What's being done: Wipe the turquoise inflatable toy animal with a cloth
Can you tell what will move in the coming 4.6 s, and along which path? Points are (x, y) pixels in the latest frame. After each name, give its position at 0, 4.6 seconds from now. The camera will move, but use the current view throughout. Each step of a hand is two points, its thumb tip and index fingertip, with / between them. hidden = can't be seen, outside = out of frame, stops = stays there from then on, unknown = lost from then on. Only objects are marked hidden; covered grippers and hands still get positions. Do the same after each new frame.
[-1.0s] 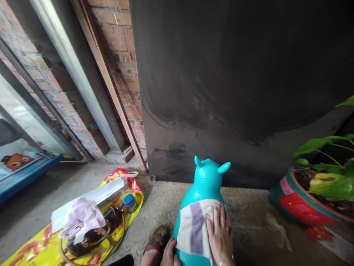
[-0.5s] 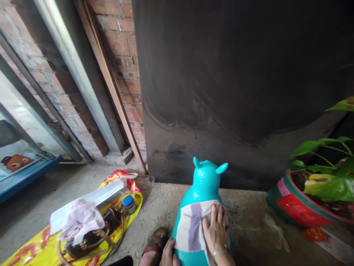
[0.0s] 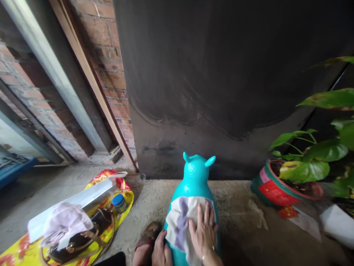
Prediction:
white cloth with purple stripes: (188, 225) (193, 212)
right hand: (193, 221)/(200, 207) (198, 214)/(200, 204)

